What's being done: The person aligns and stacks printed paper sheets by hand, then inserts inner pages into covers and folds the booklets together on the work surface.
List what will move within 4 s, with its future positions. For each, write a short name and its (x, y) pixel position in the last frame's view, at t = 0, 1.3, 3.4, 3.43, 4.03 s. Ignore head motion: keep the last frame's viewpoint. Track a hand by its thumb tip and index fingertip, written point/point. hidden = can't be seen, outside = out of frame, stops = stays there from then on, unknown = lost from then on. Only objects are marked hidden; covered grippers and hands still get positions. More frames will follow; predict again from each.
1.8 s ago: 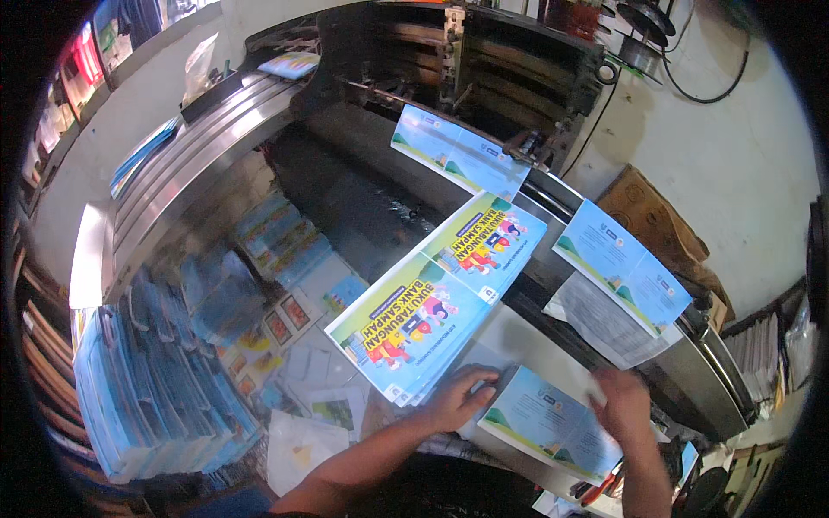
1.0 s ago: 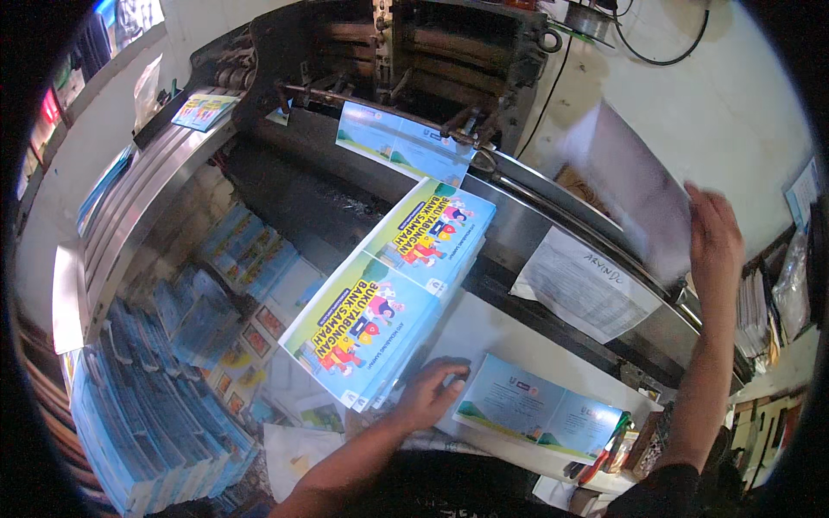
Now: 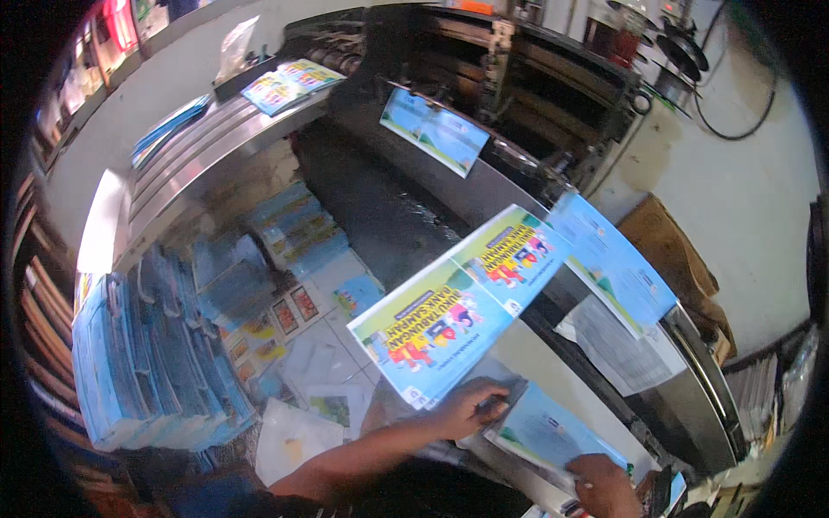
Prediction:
light blue booklet: (554, 435) (523, 165) stops
light blue booklet: hidden (549, 443) (680, 201) (668, 213) (636, 293)
right hand: (566, 488)/(573, 460) (540, 488)/(556, 456) (697, 257)/(693, 234) (683, 265)/(679, 243) (542, 485)/(562, 449)

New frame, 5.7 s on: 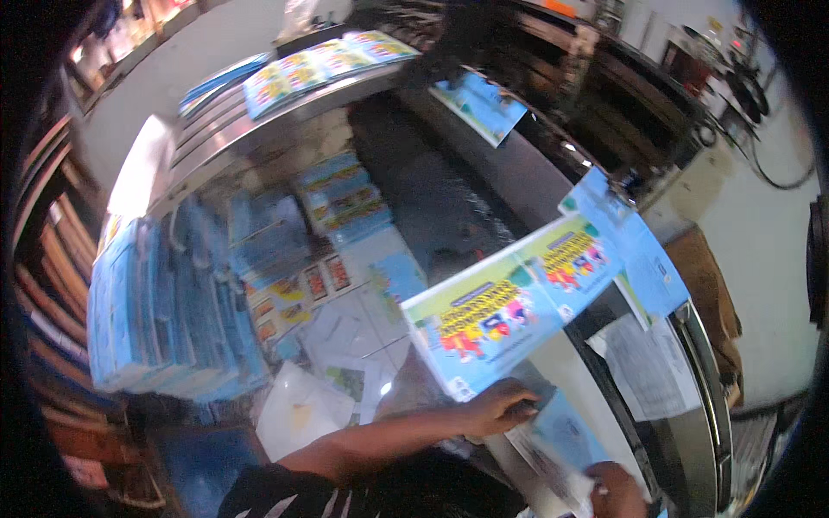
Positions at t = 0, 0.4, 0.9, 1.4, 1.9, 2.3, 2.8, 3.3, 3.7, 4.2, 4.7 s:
light blue booklet: (560, 447) (735, 258) (558, 163) (558, 163) (558, 163) (558, 163) (558, 163) hidden hidden hidden hidden
light blue booklet: hidden (570, 454) (570, 454) (567, 445) (715, 252) (561, 162) (561, 162) (561, 162) (561, 162) (561, 162) hidden
light blue booklet: hidden hidden hidden hidden (568, 450) (568, 450) (570, 448) (708, 255) (469, 88) stops
light blue booklet: hidden hidden hidden hidden hidden hidden hidden (573, 452) (573, 452) (566, 448) (712, 249)
right hand: (598, 483)/(590, 470) (767, 316)/(770, 289) (644, 398)/(649, 384) (568, 494)/(578, 469) (721, 309)/(721, 286) (594, 448)/(612, 427) (609, 480)/(607, 468) (710, 308)/(710, 286) (617, 419)/(630, 398) (596, 481)/(605, 467) (719, 306)/(719, 279)

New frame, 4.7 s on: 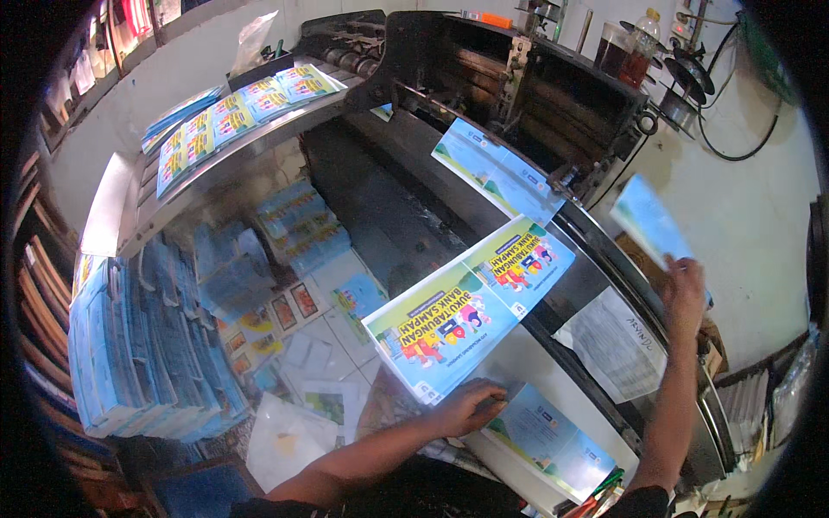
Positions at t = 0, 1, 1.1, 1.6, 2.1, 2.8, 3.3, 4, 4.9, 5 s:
light blue booklet: (654, 231) (519, 179) (519, 179) (519, 179) (519, 179) hidden hidden hidden hidden hidden
light blue booklet: (552, 440) (588, 400) (631, 341) (630, 292) (509, 177) (509, 177) (509, 177) hidden hidden hidden
light blue booklet: hidden hidden (550, 439) (550, 439) (549, 442) (655, 285) (533, 182) stops
light blue booklet: hidden hidden hidden hidden hidden (553, 443) (553, 443) (690, 240) (643, 308) (643, 308)
light blue booklet: hidden hidden hidden hidden hidden hidden hidden (552, 441) (553, 444) (583, 420)
right hand: (675, 282)/(671, 257) (638, 412)/(644, 407) (692, 344)/(691, 331) (628, 326)/(625, 311) (530, 485)/(550, 457) (654, 309)/(653, 296) (534, 483)/(555, 453) (699, 301)/(698, 280) (589, 463)/(585, 453) (634, 424)/(634, 417)

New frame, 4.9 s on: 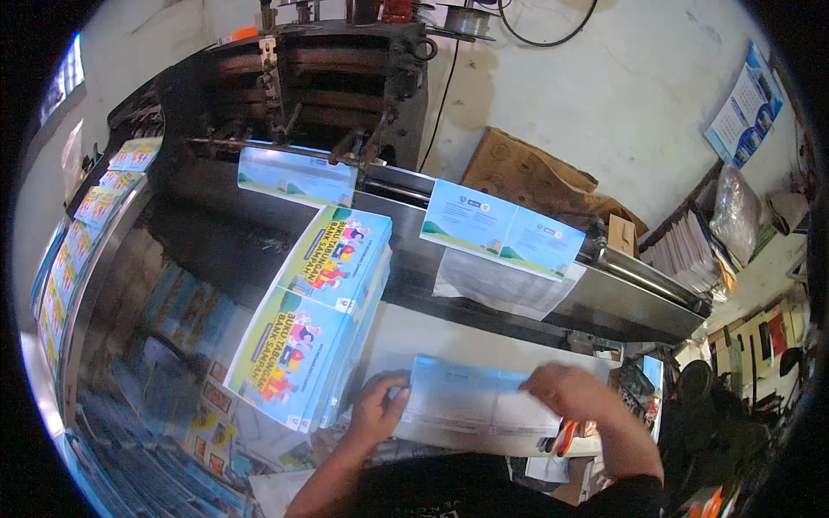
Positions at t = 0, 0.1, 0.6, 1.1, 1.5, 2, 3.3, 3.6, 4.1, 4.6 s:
light blue booklet: (482, 399) (495, 365) (504, 228) (504, 228) (504, 228) (504, 228) (504, 228) hidden hidden hidden
light blue booklet: hidden hidden (485, 394) (484, 399) (508, 318) (275, 183) stops
light blue booklet: hidden hidden hidden hidden (485, 396) (485, 396) (489, 199) (497, 227) stops
light blue booklet: hidden hidden hidden hidden hidden hidden (481, 393) (481, 393) (476, 400) (508, 145)
right hand: (535, 397)/(526, 389) (558, 340)/(555, 332) (518, 284)/(511, 275) (501, 444)/(497, 415) (584, 299)/(579, 293) (520, 293)/(509, 280) (537, 233)/(523, 219) (522, 343)/(520, 328) (527, 419)/(517, 406) (565, 194)/(555, 174)

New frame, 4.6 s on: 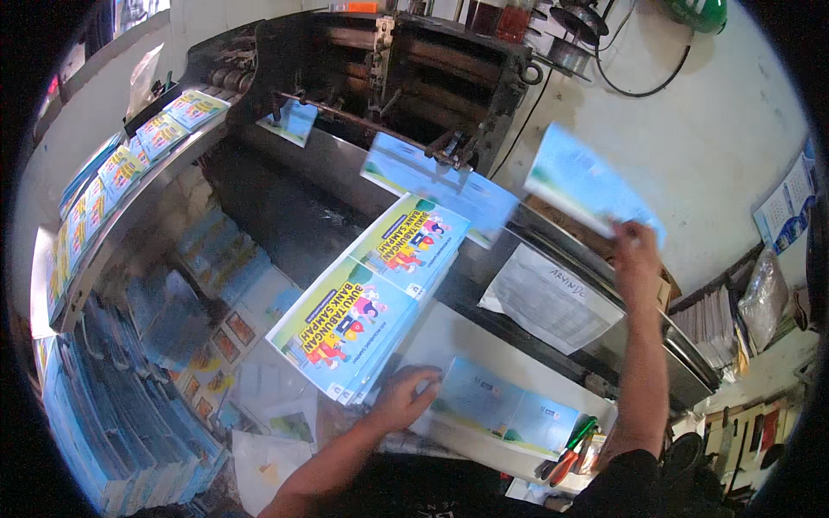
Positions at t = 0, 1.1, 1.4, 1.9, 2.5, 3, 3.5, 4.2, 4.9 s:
light blue booklet: (591, 186) (394, 156) (394, 156) (394, 156) (394, 156) hidden hidden hidden hidden
light blue booklet: (505, 407) (579, 263) (572, 246) (385, 160) (385, 160) (385, 160) (385, 160) (385, 160) hidden
light blue booklet: hidden (508, 407) (508, 407) (508, 407) (593, 270) (563, 259) stops
light blue booklet: hidden hidden hidden hidden (503, 409) (503, 409) (495, 405) (574, 234) (386, 159)
right hand: (622, 243)/(618, 222) (640, 287)/(636, 268) (589, 279)/(579, 262) (499, 457)/(503, 422) (653, 285)/(651, 264) (562, 334)/(559, 325) (516, 452)/(514, 427) (603, 272)/(595, 252) (518, 447)/(519, 421)

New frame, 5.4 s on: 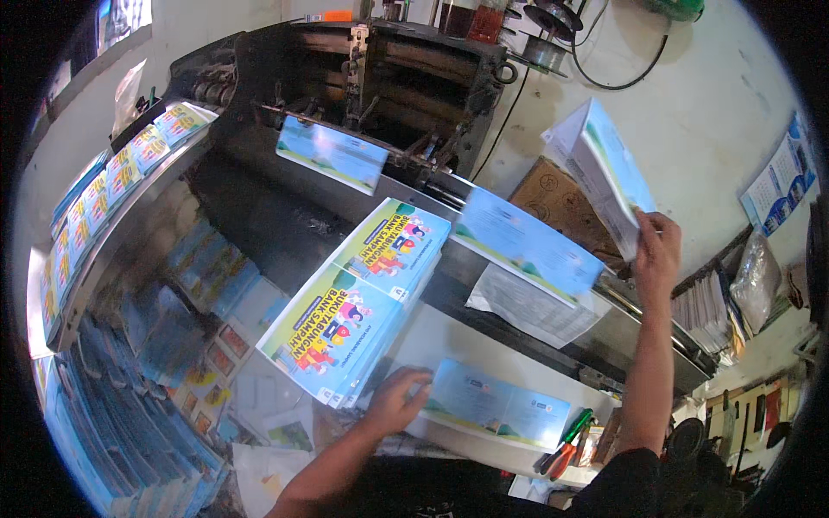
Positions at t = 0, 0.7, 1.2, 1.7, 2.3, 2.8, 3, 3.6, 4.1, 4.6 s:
light blue booklet: (602, 172) (614, 146) (381, 163) (381, 163) (381, 163) (381, 163) (381, 163) (381, 163) hidden hidden
light blue booklet: (496, 405) (496, 405) (496, 405) (496, 405) (497, 406) (595, 158) (558, 241) (371, 164) stops
light blue booklet: hidden hidden hidden hidden hidden (500, 406) (500, 406) (500, 406) (593, 188) (550, 256)
right hand: (640, 239)/(634, 215) (627, 212)/(629, 205) (514, 408)/(521, 374) (499, 456)/(500, 418) (508, 449)/(504, 424) (621, 235)/(616, 210) (571, 277)/(563, 258) (500, 449)/(503, 414) (627, 261)/(621, 234) (547, 362)/(547, 346)

